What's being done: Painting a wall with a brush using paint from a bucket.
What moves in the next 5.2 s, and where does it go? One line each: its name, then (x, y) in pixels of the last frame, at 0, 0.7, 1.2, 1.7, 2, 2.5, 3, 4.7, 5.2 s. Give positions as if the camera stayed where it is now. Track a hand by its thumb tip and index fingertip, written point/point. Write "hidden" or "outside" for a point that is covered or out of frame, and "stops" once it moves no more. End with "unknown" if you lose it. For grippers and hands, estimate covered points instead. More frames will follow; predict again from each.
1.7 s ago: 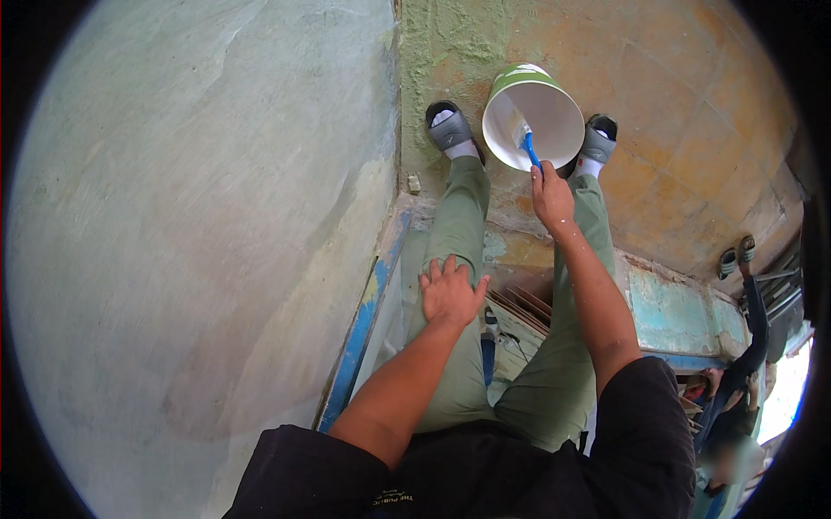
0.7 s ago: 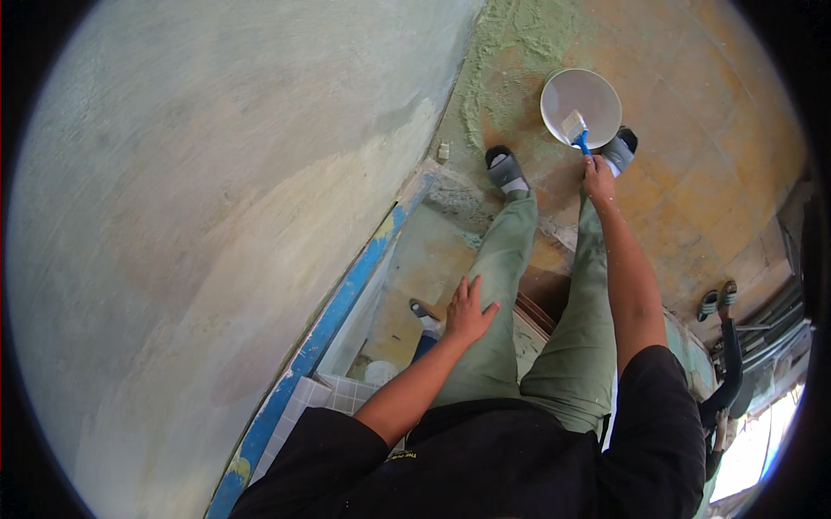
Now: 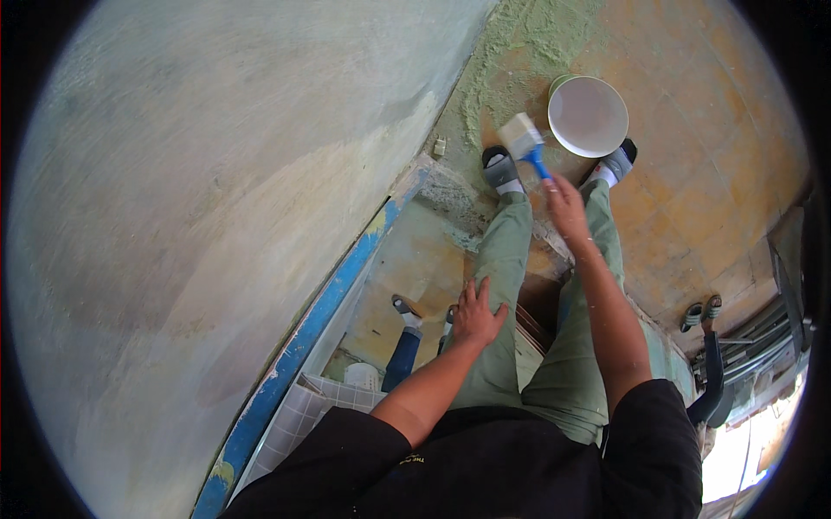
paintbrush with blue handle: (531, 153) (385, 205) (458, 129) (383, 182) (392, 168) (431, 133) (343, 216) (413, 171) (213, 303)
left hand: (503, 307)/(483, 279) (507, 315)/(489, 287) (506, 315)/(487, 286) (504, 315)/(486, 288) (506, 314)/(486, 286) (506, 313)/(487, 283) (504, 320)/(489, 294) (507, 299)/(488, 273) (434, 333)/(427, 318)
right hand: (545, 184)/(542, 182) (421, 225)/(415, 214) (471, 142)/(478, 152) (419, 204)/(432, 209) (427, 186)/(433, 186) (445, 149)/(455, 160) (395, 232)/(404, 230) (437, 196)/(438, 197) (263, 349)/(289, 323)

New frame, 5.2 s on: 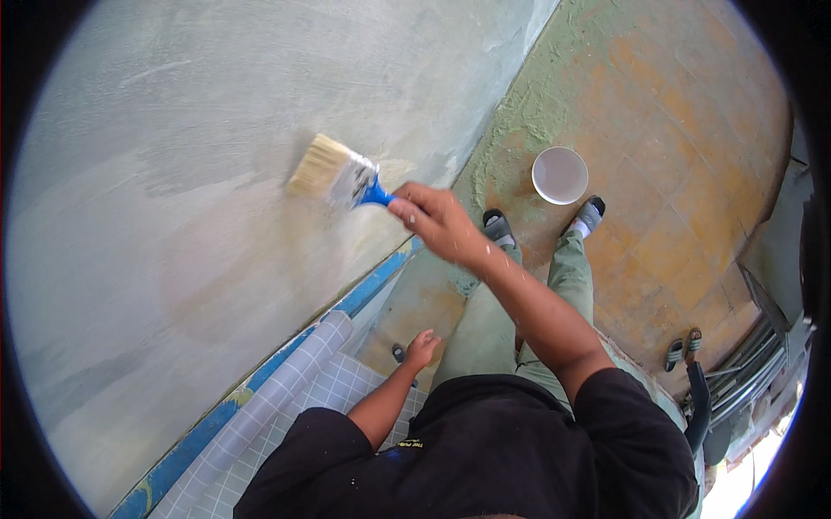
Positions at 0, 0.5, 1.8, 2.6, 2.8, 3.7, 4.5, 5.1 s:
paintbrush with blue handle: (367, 187) (420, 181) (426, 185) (444, 171) (431, 168) (435, 178) (435, 174) (444, 173)
left hand: (440, 339)/(432, 331) (438, 352)/(434, 346) (430, 359)/(428, 359) (438, 363)/(437, 362) (439, 363)/(439, 360) (435, 365)/(434, 365) (432, 364)/(431, 362) (437, 356)/(435, 352)
right hand: (393, 207)/(397, 213) (428, 192)/(440, 205) (441, 195)/(447, 207) (461, 184)/(471, 186) (448, 180)/(459, 181) (443, 188)/(455, 202) (443, 182)/(456, 201) (448, 187)/(454, 203)

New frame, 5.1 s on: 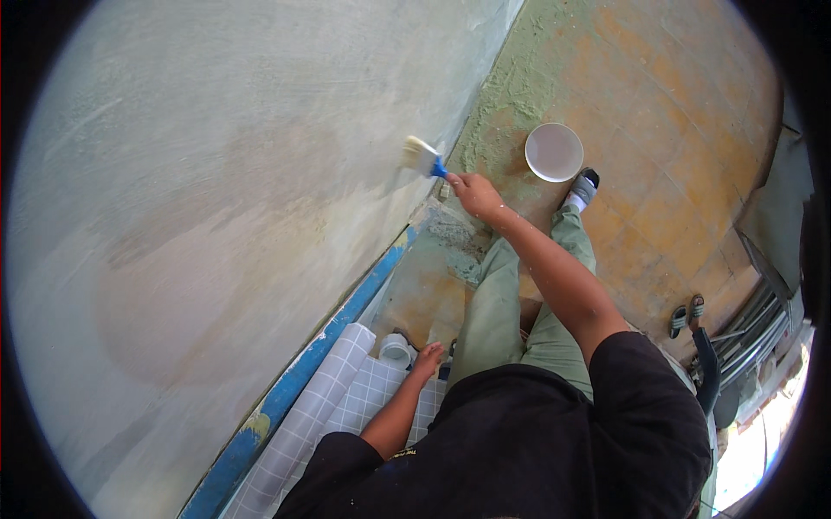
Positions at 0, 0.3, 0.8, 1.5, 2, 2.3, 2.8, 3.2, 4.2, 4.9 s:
paintbrush with blue handle: (435, 165) (369, 239) (555, 226) (555, 157) (545, 155) (543, 158) (556, 169) (548, 173) (543, 178) (543, 180)
left hand: (444, 347)/(442, 343) (456, 354)/(454, 353) (475, 315)/(471, 309) (507, 265)/(499, 248) (499, 276)/(489, 255) (506, 277)/(494, 256) (499, 254)/(488, 242) (504, 257)/(491, 245) stops
right hand: (441, 180)/(449, 195) (405, 251)/(420, 261) (585, 256)/(581, 259) (558, 172)/(560, 176) (545, 164)/(546, 166) (545, 167)/(548, 172) (560, 179)/(558, 187) (556, 184)/(551, 196) (551, 188)/(547, 200) (550, 189)/(547, 203)

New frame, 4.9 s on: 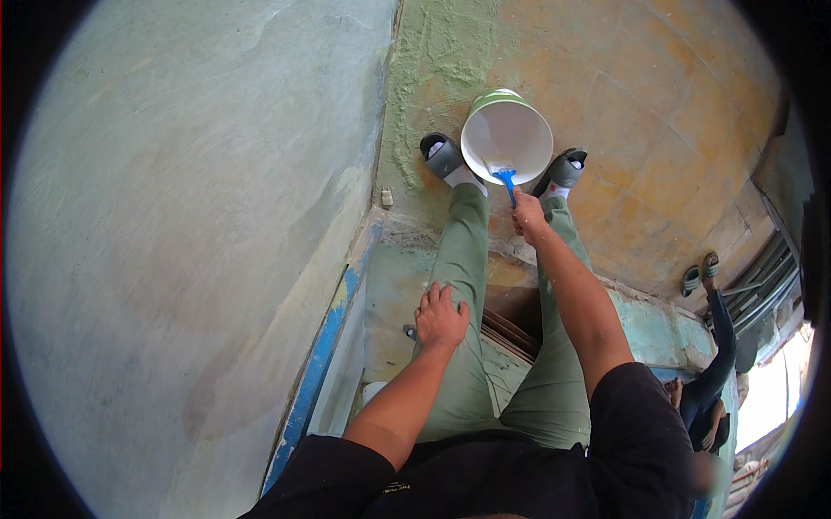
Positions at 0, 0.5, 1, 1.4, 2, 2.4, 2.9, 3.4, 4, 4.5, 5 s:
paintbrush with blue handle: (504, 175) (502, 162) (512, 150) (503, 148) (497, 156) (497, 174) (377, 189) (366, 196) (380, 203) (357, 213) (379, 172)
left hand: (461, 304)/(446, 288) (455, 307)/(440, 290) (463, 303)/(448, 287) (464, 303)/(449, 287) (464, 302)/(448, 286) (457, 323)/(442, 307) (462, 334)/(450, 322) (458, 335)/(447, 323) stops
right hand: (515, 186)/(513, 206) (508, 185)/(518, 191) (519, 174)/(524, 166) (513, 170)/(517, 161) (510, 168)/(512, 162) (520, 196)/(512, 198) (388, 195)/(400, 196) (380, 202)/(394, 203) (395, 213)/(403, 212) (373, 223)/(381, 227) (389, 180)/(400, 185)

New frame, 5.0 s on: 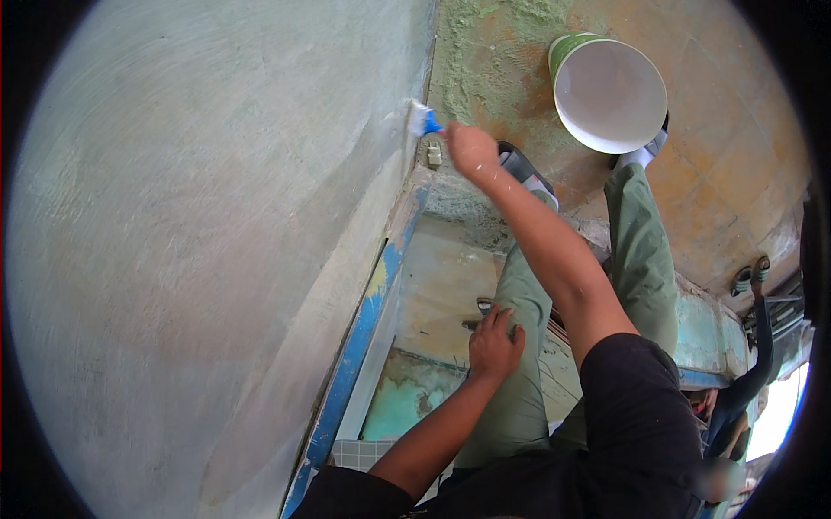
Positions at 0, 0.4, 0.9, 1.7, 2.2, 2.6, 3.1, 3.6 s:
paintbrush with blue handle: (428, 123) (409, 156) (399, 168) (419, 145) (387, 196) (426, 137) (444, 136) (436, 135)
right hand: (441, 134)/(454, 141) (436, 167)/(444, 171) (427, 187)/(445, 184) (439, 159)/(454, 157) (419, 216)/(432, 215) (430, 156)/(439, 157) (453, 149)/(459, 154) (442, 146)/(450, 151)

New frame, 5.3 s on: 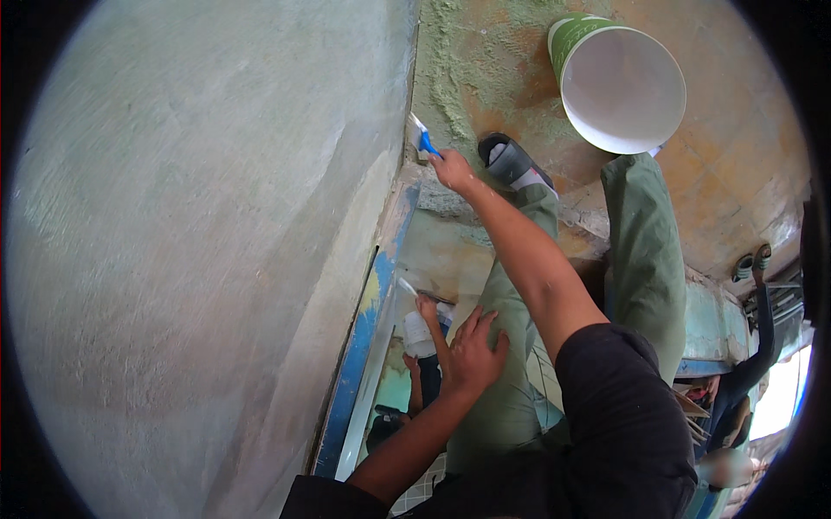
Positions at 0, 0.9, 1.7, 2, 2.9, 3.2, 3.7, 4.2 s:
paintbrush with blue handle: (425, 139) (391, 118) (379, 210) (417, 157) (627, 113) (579, 63) (565, 65) (567, 66)
right hand: (427, 157)/(435, 165) (393, 137)/(398, 145) (408, 227)/(412, 224) (423, 176)/(431, 180) (644, 159)/(644, 147) (590, 91)/(591, 83) (576, 85)/(581, 80) (579, 95)/(583, 84)

